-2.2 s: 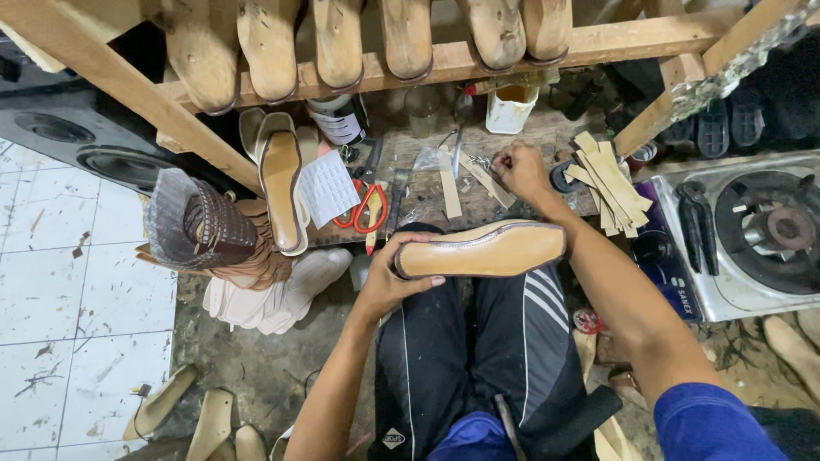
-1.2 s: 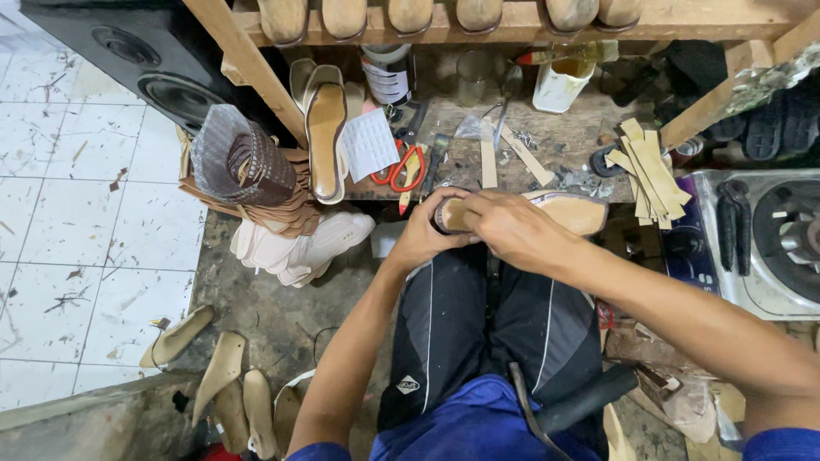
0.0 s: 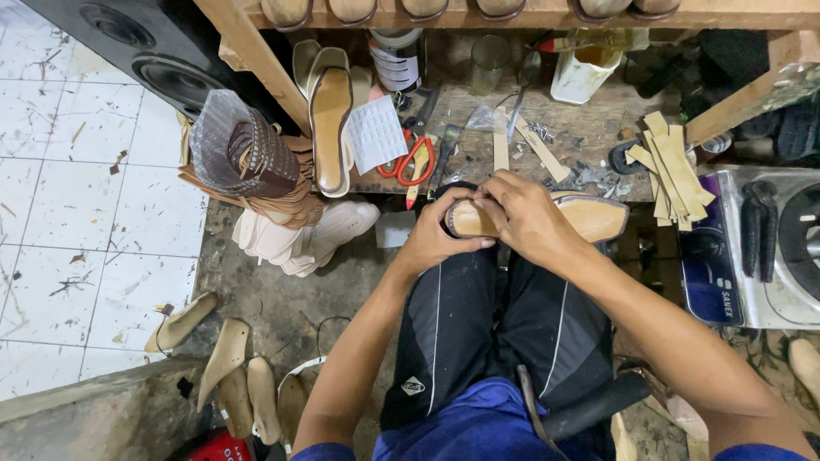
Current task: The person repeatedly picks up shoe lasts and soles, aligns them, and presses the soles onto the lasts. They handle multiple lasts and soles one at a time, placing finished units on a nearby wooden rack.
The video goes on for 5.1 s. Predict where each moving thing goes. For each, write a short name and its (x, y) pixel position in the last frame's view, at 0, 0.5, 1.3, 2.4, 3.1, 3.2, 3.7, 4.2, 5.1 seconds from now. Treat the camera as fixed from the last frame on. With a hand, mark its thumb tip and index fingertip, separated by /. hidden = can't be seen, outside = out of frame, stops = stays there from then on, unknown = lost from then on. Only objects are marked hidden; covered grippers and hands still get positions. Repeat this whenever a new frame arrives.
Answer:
wooden shoe last: (570, 224) (562, 221) (533, 226) (526, 222) (574, 226) (601, 256) (562, 287) (556, 289) outside
tan and brown insole: (545, 218) (542, 215) (534, 218) (531, 215) (567, 210) (591, 211) (546, 200) (536, 205) hidden
black-handled cobbler's hammer: (583, 412) (583, 412) (561, 260) (555, 245) outside stops
left hand: (487, 244)/(478, 200) (487, 240)/(479, 194) (488, 242)/(481, 196) (486, 239)/(480, 193) (561, 250)/(599, 190) (597, 285)/(596, 197) (584, 299)/(580, 207) (567, 289)/(575, 214) (457, 237)/(441, 210)
right hand: (484, 205)/(482, 197) (504, 250)/(512, 227) (535, 279)/(548, 242) (521, 238)/(535, 202) (618, 347)/(622, 328) (577, 356)/(622, 315) (522, 348)/(588, 337) (520, 352)/(587, 338) outside

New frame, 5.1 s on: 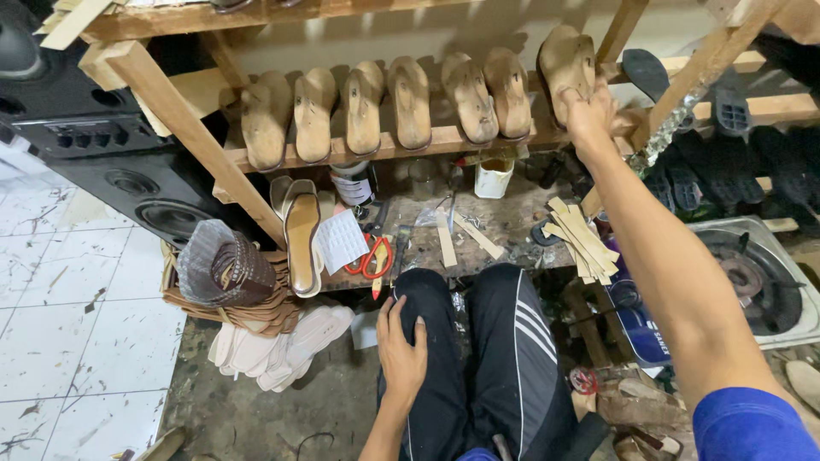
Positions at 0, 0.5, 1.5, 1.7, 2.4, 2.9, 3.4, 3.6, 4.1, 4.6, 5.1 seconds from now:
wooden shoe last: (569, 74) (560, 111) stops
tan and brown insole: (302, 242) (302, 242) (362, 271) (467, 345) (436, 335) (466, 358) (459, 360) (462, 362) (490, 368) (495, 330) (431, 269)
wooden shoe last: hidden hidden hidden hidden (552, 425) (552, 425) (552, 425) (552, 426) (576, 447) (629, 377) (465, 334)
left hand: (418, 320)/(401, 298) (386, 310)/(377, 292) (349, 287)/(359, 268) (435, 356)/(459, 348) (405, 314)/(445, 316) (439, 334)/(479, 341) (437, 335)/(473, 336) (440, 335)/(474, 339) (458, 333)/(498, 335) (455, 309)/(497, 295) (466, 336)/(453, 291)
right hand: (560, 88)/(599, 71) (553, 243)/(557, 222) (506, 358)/(504, 337) (523, 352)/(524, 322) (581, 451)/(581, 446) outside outside outside/(571, 454) (580, 437)/(574, 449) (644, 426)/(641, 388) (482, 398)/(498, 349)

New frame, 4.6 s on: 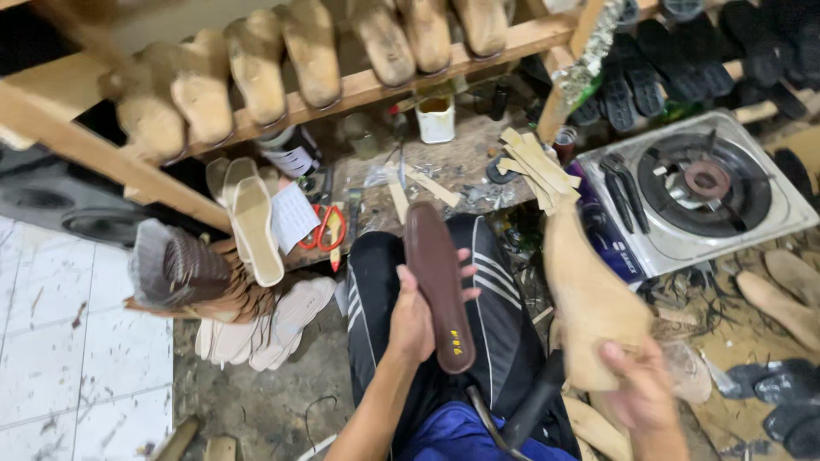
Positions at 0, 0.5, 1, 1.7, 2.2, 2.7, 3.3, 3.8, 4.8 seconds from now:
tan and brown insole: (439, 284) (360, 233) (369, 244) hidden hidden (360, 221) (414, 247) (418, 246) (430, 256)
wooden shoe last: (592, 301) (413, 293) (414, 304) (376, 267) (377, 264) (402, 276) (431, 256) (423, 260) (436, 269)
left hand: (399, 269)/(445, 244) (402, 299)/(393, 251) (392, 315)/(417, 262) (323, 242)/(381, 225) (326, 241)/(384, 225) (390, 291)/(412, 236) (466, 273)/(466, 232) (387, 267)/(364, 232) (400, 285)/(382, 250)
right hand: (607, 346)/(605, 309) (434, 354)/(445, 302) (434, 368)/(443, 322) (432, 334)/(433, 293) (437, 337)/(437, 296) (493, 297)/(506, 247) (493, 265)/(481, 230) (465, 277)/(414, 250) (423, 165)/(420, 159)

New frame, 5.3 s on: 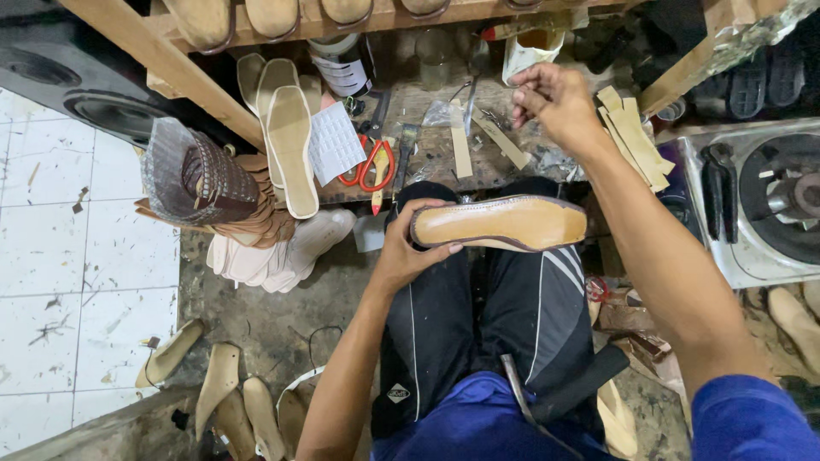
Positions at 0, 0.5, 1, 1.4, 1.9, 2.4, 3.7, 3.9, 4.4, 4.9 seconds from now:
black-handled cobbler's hammer: (568, 391) (568, 391) (568, 391) (568, 391) (568, 391) (532, 354) (506, 267) (554, 380) (593, 375) (593, 375)
tan and brown insole: (498, 224) (509, 220) (497, 226) (498, 227) (515, 223) (503, 226) (501, 220) (500, 218) (533, 166) (518, 201)
wooden shoe last: (498, 239) (518, 231) (500, 240) (501, 241) (522, 231) (501, 242) (500, 233) (498, 234) (547, 268) (533, 295)
left hand: (459, 249)/(443, 204) (459, 246)/(440, 201) (460, 251)/(441, 207) (459, 251)/(440, 207) (458, 246)/(442, 202) (461, 252)/(447, 208) (455, 244)/(444, 194) (454, 243)/(459, 183) (562, 295)/(578, 203) (542, 292)/(565, 215)
right hand: (514, 90)/(510, 83) (456, 235)/(446, 220) (451, 209)/(449, 203) (447, 211)/(445, 203) (457, 239)/(457, 208) (549, 363)/(543, 326) (495, 289)/(500, 254) (557, 350)/(569, 351) (511, 357)/(559, 287) (500, 357)/(564, 327)

